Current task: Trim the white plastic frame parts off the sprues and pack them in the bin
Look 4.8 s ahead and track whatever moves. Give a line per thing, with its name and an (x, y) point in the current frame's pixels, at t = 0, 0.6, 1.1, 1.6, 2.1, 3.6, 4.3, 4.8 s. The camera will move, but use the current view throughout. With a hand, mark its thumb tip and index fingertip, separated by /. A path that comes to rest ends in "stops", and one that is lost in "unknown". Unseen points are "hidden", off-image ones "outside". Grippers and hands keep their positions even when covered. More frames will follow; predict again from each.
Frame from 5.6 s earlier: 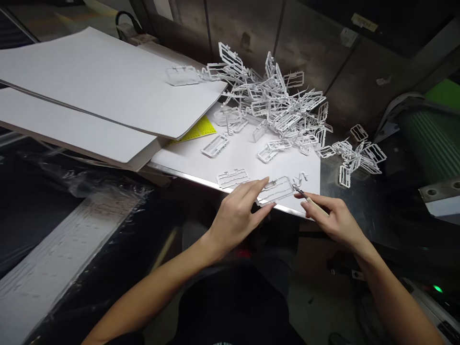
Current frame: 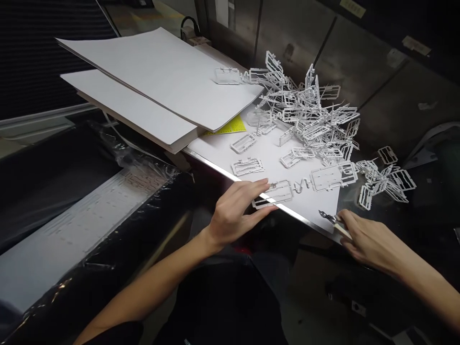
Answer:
beige-handled cutters: (336, 224) (328, 227) (331, 226) (326, 217) (341, 202) (337, 221) (334, 213) (333, 212)
white plastic frame: (273, 193) (291, 203) (301, 207) (300, 205) (269, 185) stops
white plastic frame: (333, 176) (354, 189) (363, 195) (347, 191) (325, 193) (303, 200) stops
wavy white plastic sprue: (301, 185) (320, 196) (327, 200) (322, 197) (307, 190) (333, 195) stops
left hand: (272, 206)/(271, 189) (284, 213)/(287, 198) (293, 218)/(297, 203) (296, 214)/(300, 199) (274, 192)/(272, 174) (302, 208)/(311, 185) stops
right hand: (346, 235)/(341, 227) (319, 231)/(323, 232) (323, 229)/(323, 236) (324, 218)/(325, 234) (315, 203)/(331, 204) (327, 226)/(325, 211) (335, 219)/(324, 212) (331, 220)/(324, 209)

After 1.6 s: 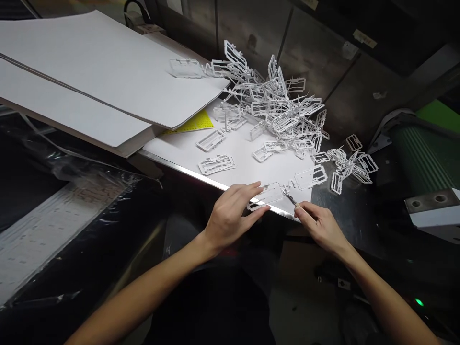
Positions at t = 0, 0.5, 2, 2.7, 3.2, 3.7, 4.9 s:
beige-handled cutters: (298, 205) (311, 189) (306, 207) (304, 200) stops
white plastic frame: (265, 196) (237, 180) (230, 178) (230, 178) (230, 178) (230, 178) hidden
white plastic frame: (310, 177) (297, 182) (269, 190) (271, 191) (270, 190) (271, 191) (240, 179)
wavy white plastic sprue: (289, 186) (279, 181) (296, 182) (297, 182) (297, 181) (297, 182) (307, 179)
left hand: (267, 206)/(267, 190) (246, 187)/(240, 168) (269, 199)/(274, 174) (271, 199)/(277, 174) (271, 199)/(277, 174) (271, 199)/(278, 176) (239, 186)/(240, 161)
right hand: (294, 206)/(298, 221) (287, 193)/(303, 192) (296, 213)/(296, 200) (303, 206)/(296, 201) (301, 207)/(296, 198) (299, 208)/(298, 198) (304, 182)/(305, 175)

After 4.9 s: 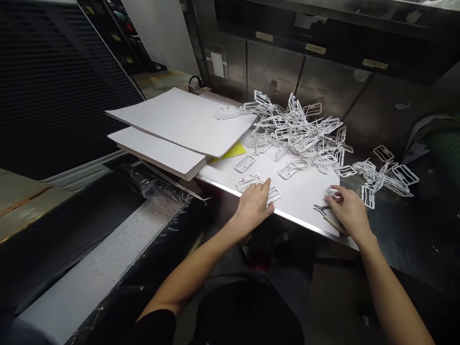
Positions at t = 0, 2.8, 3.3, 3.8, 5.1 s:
stack of white plastic frames: (249, 182) (319, 285) outside (116, 341) outside
left hand: (268, 202)/(268, 180) (299, 290)/(286, 256) outside/(270, 273) (189, 287)/(200, 255) (3, 240)/outside
right hand: (329, 197)/(329, 190) (307, 274)/(316, 267) (287, 328)/outside (209, 304)/(203, 273) unknown

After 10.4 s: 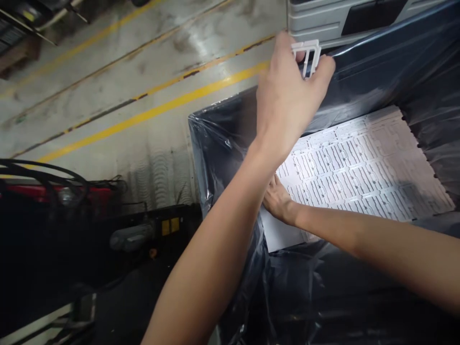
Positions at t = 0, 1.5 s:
stack of white plastic frames: (305, 58) (302, 71)
left hand: (323, 58)/(307, 61) (318, 73)/(307, 69)
right hand: (262, 192)/(253, 180) (268, 166)/(264, 151)

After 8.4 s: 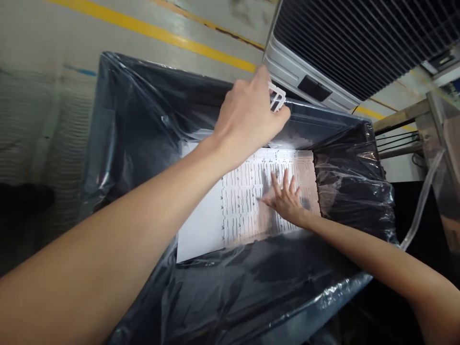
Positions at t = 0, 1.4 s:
right hand: (260, 199)/(271, 171) (249, 205)/(254, 177)

